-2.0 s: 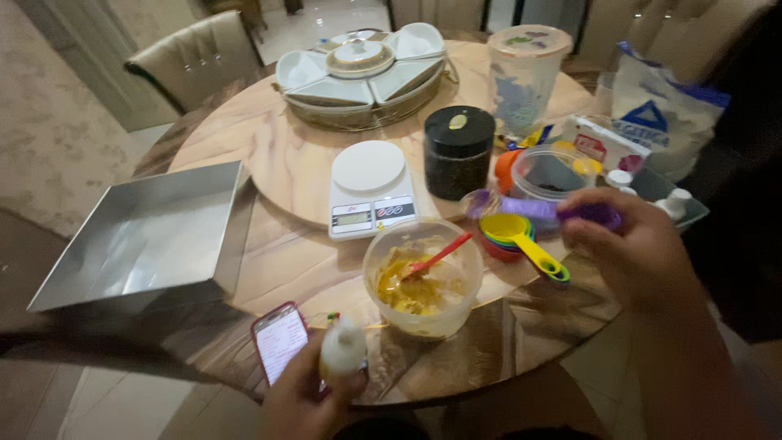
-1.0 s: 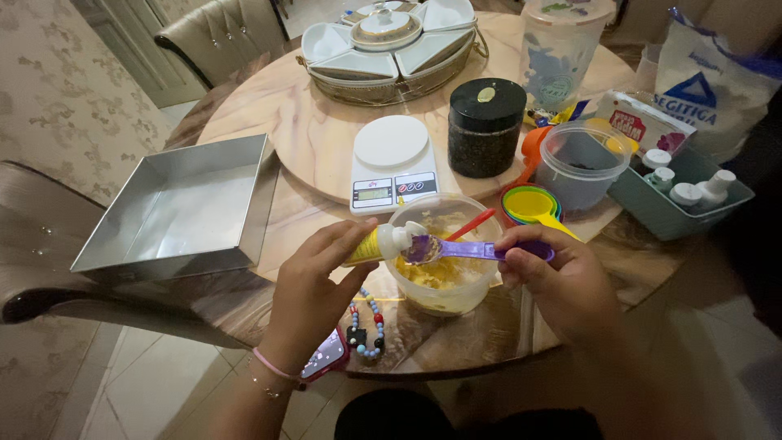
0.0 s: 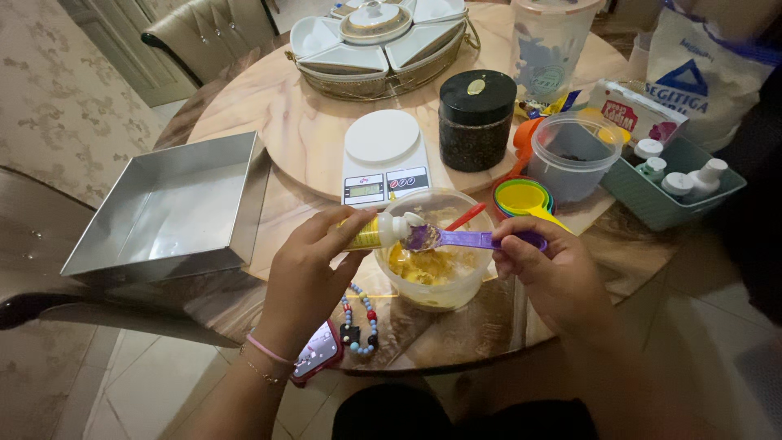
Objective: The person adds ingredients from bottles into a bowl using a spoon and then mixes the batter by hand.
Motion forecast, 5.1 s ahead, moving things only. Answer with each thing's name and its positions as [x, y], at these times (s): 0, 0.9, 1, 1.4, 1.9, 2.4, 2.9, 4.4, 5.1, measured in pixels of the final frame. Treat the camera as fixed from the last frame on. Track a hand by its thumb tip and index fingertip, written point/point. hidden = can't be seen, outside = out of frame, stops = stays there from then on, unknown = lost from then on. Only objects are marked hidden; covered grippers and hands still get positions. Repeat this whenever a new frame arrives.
small white bottle with yellow label: [375, 232] [377, 230] [377, 232] [376, 238] [363, 236] [347, 245] [332, 232] [342, 232] [342, 226]
purple measuring spoon: [473, 240] [474, 238] [476, 237] [478, 233] [460, 222] [442, 230] [439, 221] [445, 239] [456, 261]
left hand: [363, 248]/[376, 210] [375, 248]/[378, 206] [380, 253]/[378, 207] [386, 263]/[365, 214] [381, 259]/[350, 217] [362, 264]/[341, 227] [347, 248]/[328, 218] [350, 239]/[338, 220] [376, 306]/[357, 274]
right hand: [507, 240]/[500, 233] [508, 237]/[500, 232] [512, 235]/[502, 230] [519, 231]/[509, 227] [475, 240]/[470, 220] [476, 244]/[460, 225] [476, 232]/[459, 221] [471, 245]/[459, 230] [493, 269]/[472, 250]

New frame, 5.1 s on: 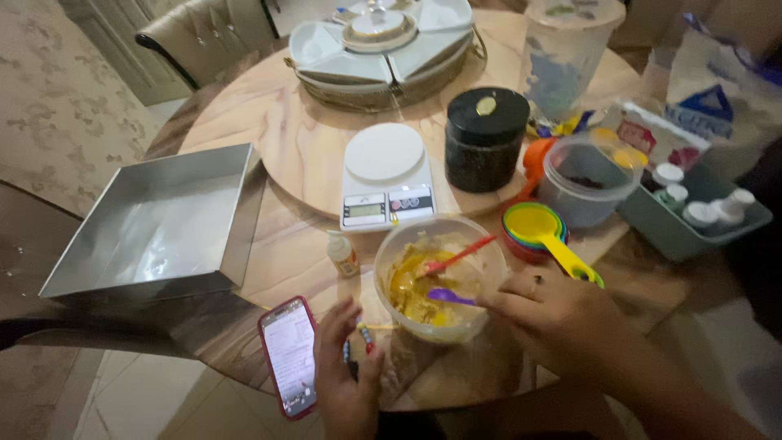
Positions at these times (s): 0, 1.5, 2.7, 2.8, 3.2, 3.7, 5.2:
purple measuring spoon: [464, 301] [558, 237] stops
red mixing spoon: [457, 257] [441, 257] [438, 314] [432, 275] [422, 270] [434, 322] [448, 303]
clear plastic bowl of yellow batter: [440, 277] [440, 287] [452, 294] [455, 294] [459, 294] [451, 291] [452, 284]
left hand: [377, 350]/[357, 314] [460, 345]/[405, 325] [460, 358]/[412, 341] [465, 361]/[414, 334] [467, 361]/[398, 311] [463, 358]/[415, 341] [464, 350]/[412, 328]
right hand: [506, 313]/[483, 293] [471, 273]/[471, 275] [481, 324]/[462, 309] [479, 299]/[457, 287] [493, 286]/[450, 276] [488, 326]/[476, 314] [464, 314]/[470, 307]

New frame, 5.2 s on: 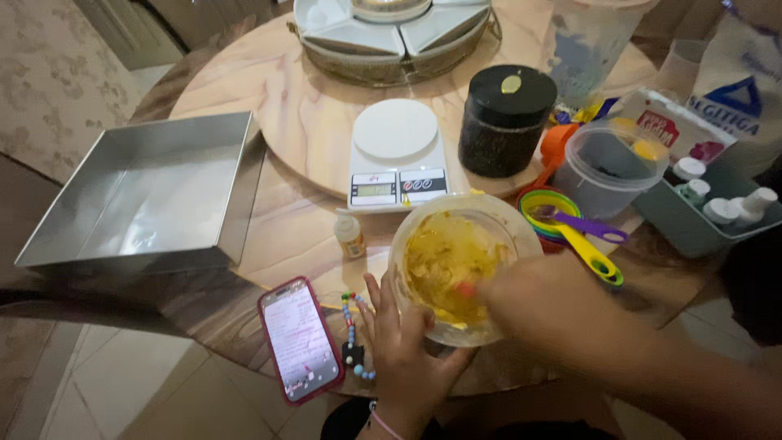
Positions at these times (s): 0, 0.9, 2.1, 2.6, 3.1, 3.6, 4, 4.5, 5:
red mixing spoon: [466, 288] [451, 273] [449, 272] [439, 291] [451, 308] [459, 246] [430, 283] [459, 257] [431, 231]
left hand: [479, 337]/[426, 312] [477, 336]/[431, 321] [467, 339]/[431, 326] [469, 336]/[436, 316] [463, 339]/[431, 326] [468, 338]/[432, 334] [470, 340]/[434, 334] [465, 341]/[430, 334] [468, 342]/[433, 325]
right hand: [480, 300]/[485, 294] [486, 296]/[475, 278] [495, 284]/[486, 283] [467, 301]/[487, 306] [470, 311]/[495, 312] [483, 282]/[490, 279] [476, 287]/[474, 284] [464, 269]/[494, 277] [455, 250]/[460, 247]

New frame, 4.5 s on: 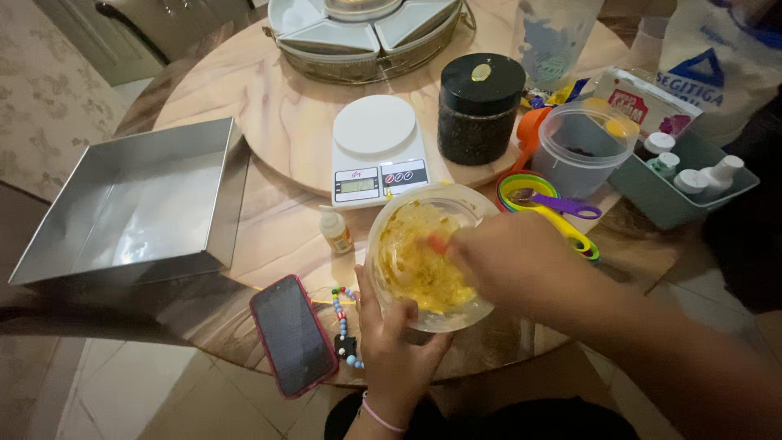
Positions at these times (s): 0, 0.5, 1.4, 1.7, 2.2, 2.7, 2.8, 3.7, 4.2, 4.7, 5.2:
red mixing spoon: [437, 243] [409, 221] [441, 256] [433, 252] [406, 263] [426, 281] [409, 242] [453, 244] [416, 291] [467, 283] [421, 296]
left hand: [449, 324]/[414, 319] [452, 324]/[416, 311] [447, 329]/[414, 313] [450, 325]/[412, 312] [450, 322]/[410, 301] [449, 324]/[411, 312] [450, 322]/[410, 311] [458, 332]/[403, 304] [453, 331]/[399, 296] stops
right hand: [443, 255]/[473, 260] [433, 237]/[438, 235] [431, 264]/[468, 266] [452, 266]/[469, 267] [418, 266]/[449, 268] [446, 277]/[465, 276] [427, 250]/[452, 258] [451, 250]/[488, 249] [438, 271]/[446, 274] [475, 269]/[489, 269] [449, 282]/[453, 290]

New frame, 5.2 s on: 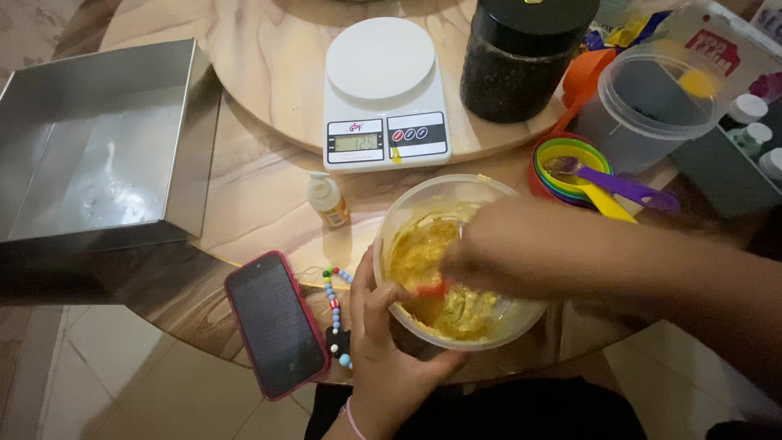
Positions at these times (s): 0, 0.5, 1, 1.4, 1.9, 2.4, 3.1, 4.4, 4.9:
red mixing spoon: [431, 288] [485, 276] [493, 253] [481, 222] [420, 261] [439, 278] [442, 295] [445, 308] [476, 226]
right hand: [468, 276]/[470, 283] [490, 274]/[521, 265] [522, 252]/[536, 256] [509, 234]/[523, 235] [465, 271]/[459, 268] [459, 260]/[462, 262] [467, 276]/[481, 279] [456, 299]/[487, 284] [497, 241]/[513, 245]

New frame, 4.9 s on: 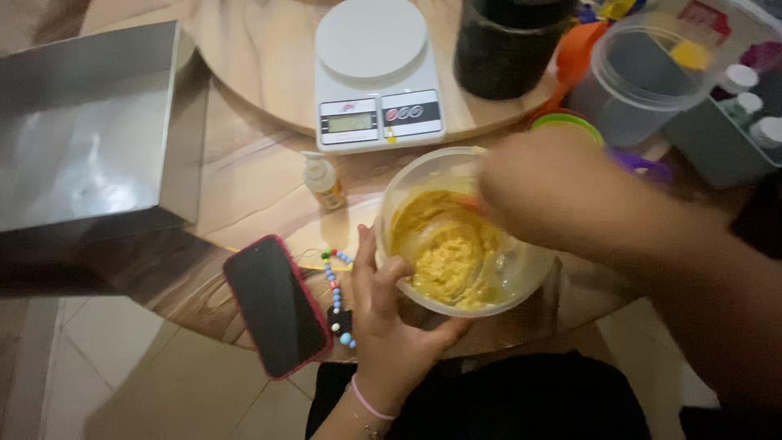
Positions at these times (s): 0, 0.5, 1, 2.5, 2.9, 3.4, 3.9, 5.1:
red mixing spoon: [472, 203] [425, 269] hidden [423, 264] [425, 229] [486, 265] [428, 225] [439, 190]
left hand: [475, 310]/[413, 271] [468, 311]/[413, 270] [469, 307]/[411, 274] [462, 312]/[400, 273] stops
right hand: [493, 217]/[509, 221] [459, 257]/[481, 259] [494, 216]/[494, 220] [457, 238]/[472, 245] [440, 223]/[458, 224] [485, 257]/[509, 236] [434, 220]/[463, 219] [471, 197]/[480, 196]

